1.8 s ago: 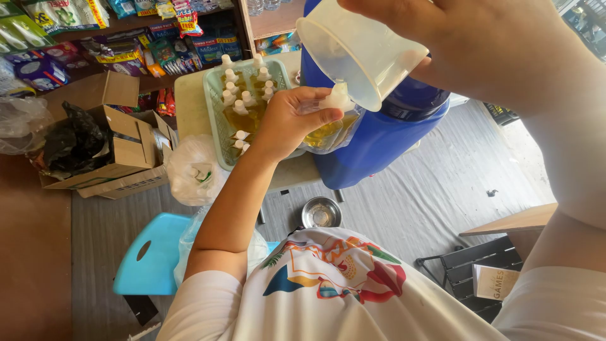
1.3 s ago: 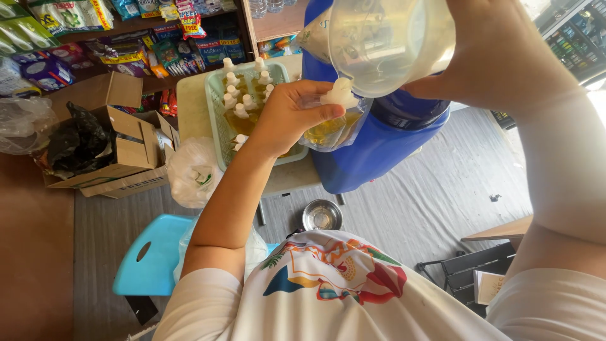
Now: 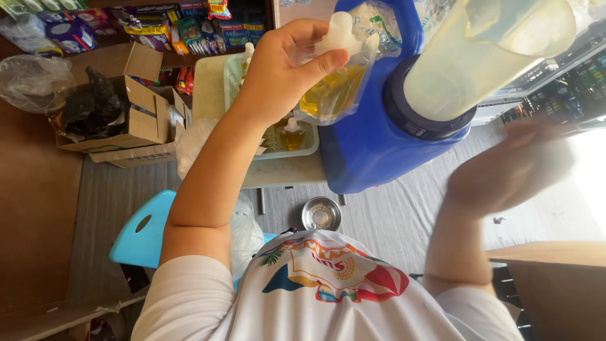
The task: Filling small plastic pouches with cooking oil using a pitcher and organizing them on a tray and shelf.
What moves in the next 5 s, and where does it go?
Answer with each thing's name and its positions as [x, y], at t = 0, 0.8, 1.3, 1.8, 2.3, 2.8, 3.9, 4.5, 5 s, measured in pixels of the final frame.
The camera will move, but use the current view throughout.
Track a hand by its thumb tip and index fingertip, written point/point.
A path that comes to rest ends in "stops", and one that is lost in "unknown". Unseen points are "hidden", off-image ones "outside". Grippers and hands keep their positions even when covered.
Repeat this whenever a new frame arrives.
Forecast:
spouted plastic oil pouch: [335, 78] [469, 186] [502, 275] [561, 311] [533, 265] [512, 225] [371, 211] [332, 183] [277, 125]
left hand: [344, 61]/[342, 36] [440, 190]/[453, 172] [489, 269]/[503, 257] [542, 299]/[557, 289] [530, 263]/[543, 248] [509, 228]/[510, 207] [376, 221]/[377, 204] [342, 195]/[344, 179] [291, 144]/[293, 132]
right hand: [500, 151]/[509, 122] [397, 208]/[401, 199] [450, 278]/[449, 255] [492, 312]/[494, 294] [469, 276]/[469, 265] [439, 238]/[439, 223] [363, 232]/[352, 211] [339, 213]/[332, 194] [295, 201]/[292, 196]

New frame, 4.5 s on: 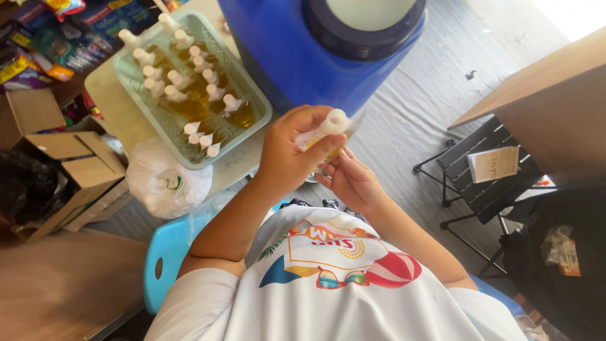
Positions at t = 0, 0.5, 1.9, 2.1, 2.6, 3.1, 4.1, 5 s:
translucent plastic pitcher: [371, 11] [371, 11] [371, 11] [371, 11] [371, 11] [371, 11] [371, 11] outside
spouted plastic oil pouch: [328, 134] [236, 109] [101, 106] [127, 103] [139, 109] [127, 108] stops
left hand: [341, 137]/[332, 119] [254, 114]/[248, 101] [128, 98]/[113, 90] [140, 98]/[127, 93] [152, 103]/[137, 98] [157, 120]/[113, 109] unknown
right hand: [342, 152]/[323, 138] [292, 165]/[286, 162] [268, 166]/[270, 138] [266, 165]/[266, 140] [263, 164]/[263, 141] [263, 164]/[262, 139] outside outside

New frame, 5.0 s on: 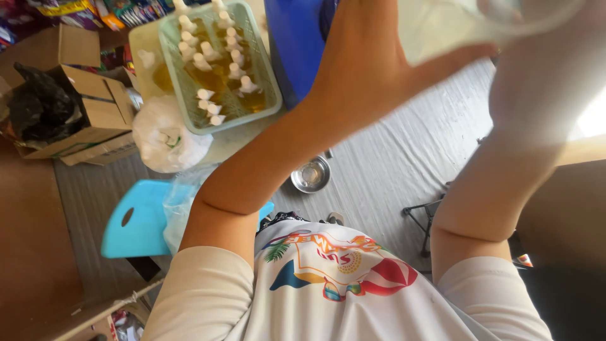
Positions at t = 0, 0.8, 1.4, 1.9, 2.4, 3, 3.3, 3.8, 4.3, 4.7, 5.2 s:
translucent plastic pitcher: [473, 24] [338, 156] [331, 140] [329, 141] stops
left hand: [468, 71]/outside [352, 167]/[323, 145] [345, 140]/[312, 128] [344, 141]/[312, 128] [344, 141]/[314, 127] [345, 142]/[315, 126] [345, 143]/[315, 126] [344, 143]/[314, 126] [344, 144]/[314, 128] [345, 146]/[317, 130] [343, 148]/[316, 132]
right hand: [565, 26]/outside [357, 136]/[351, 131] [327, 119]/[329, 123] [327, 128]/[325, 117] [328, 127]/[332, 119] [338, 129]/[331, 125] [340, 129]/[331, 127] [340, 129]/[332, 127] [340, 129]/[331, 127] [339, 132]/[330, 127] [338, 115]/[340, 119]

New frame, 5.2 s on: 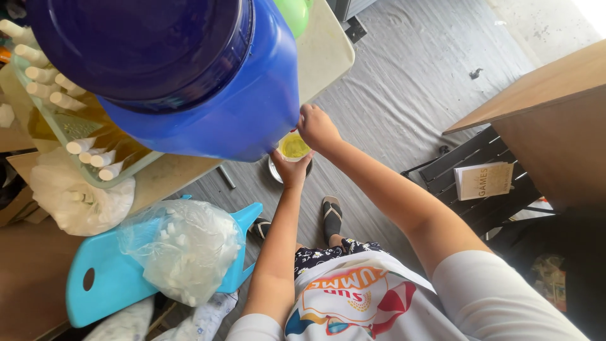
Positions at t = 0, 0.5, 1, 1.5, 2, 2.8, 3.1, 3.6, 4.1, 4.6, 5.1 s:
translucent plastic pitcher: [294, 146] [295, 150] [297, 149] [299, 146] [296, 147] [295, 145] [295, 146] [305, 186] [270, 204] [217, 159] [222, 155]
spouted plastic oil pouch: [30, 123] [30, 123] [30, 123] [30, 123] [30, 123] [30, 123] [30, 123] [30, 123] [30, 123] [30, 123] [92, 101]
left hand: [313, 151]/[277, 138] [315, 152]/[277, 139] [316, 153]/[279, 138] [317, 154]/[280, 139] [315, 154]/[279, 141] [314, 153]/[278, 140] [315, 155]/[277, 141] [320, 207]/[283, 172] [290, 235]/[239, 183] [114, 134]/[71, 124] [117, 91]/[94, 85]
right hand: [295, 117]/[300, 119] [285, 133]/[298, 129] [298, 133]/[303, 133] [330, 152]/[332, 148] [330, 158]/[332, 153] [326, 159]/[328, 153] [326, 159]/[328, 154] [319, 203]/[315, 163] [280, 239]/[268, 177] [215, 204]/[217, 136] [214, 200]/[229, 128]

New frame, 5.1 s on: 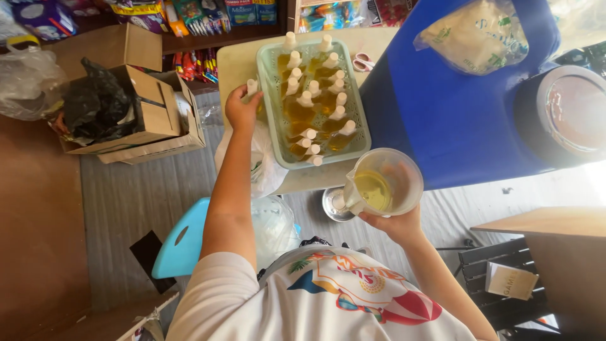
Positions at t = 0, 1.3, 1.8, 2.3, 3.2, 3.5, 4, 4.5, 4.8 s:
translucent plastic pitcher: [383, 184] hidden hidden [536, 105] [536, 109] [535, 110] [528, 105] stops
spouted plastic oil pouch: [255, 97] [418, 220] [435, 222] [438, 209] [434, 209] [435, 210] [433, 209] stops
left hand: [262, 93]/[246, 82] [406, 180]/[399, 161] [419, 181]/[416, 158] [427, 179]/[420, 158] [425, 180]/[418, 159] stops

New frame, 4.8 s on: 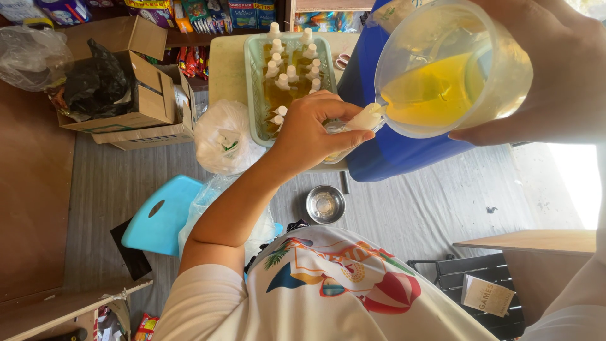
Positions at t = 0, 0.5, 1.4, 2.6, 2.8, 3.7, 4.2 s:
right hand: [467, 135]/[462, 5] [468, 131]/[461, 3] [468, 132]/[461, 7] [469, 130]/[460, 7] [468, 129]/[458, 9] [467, 130]/[449, 17] [464, 131]/[449, 14]

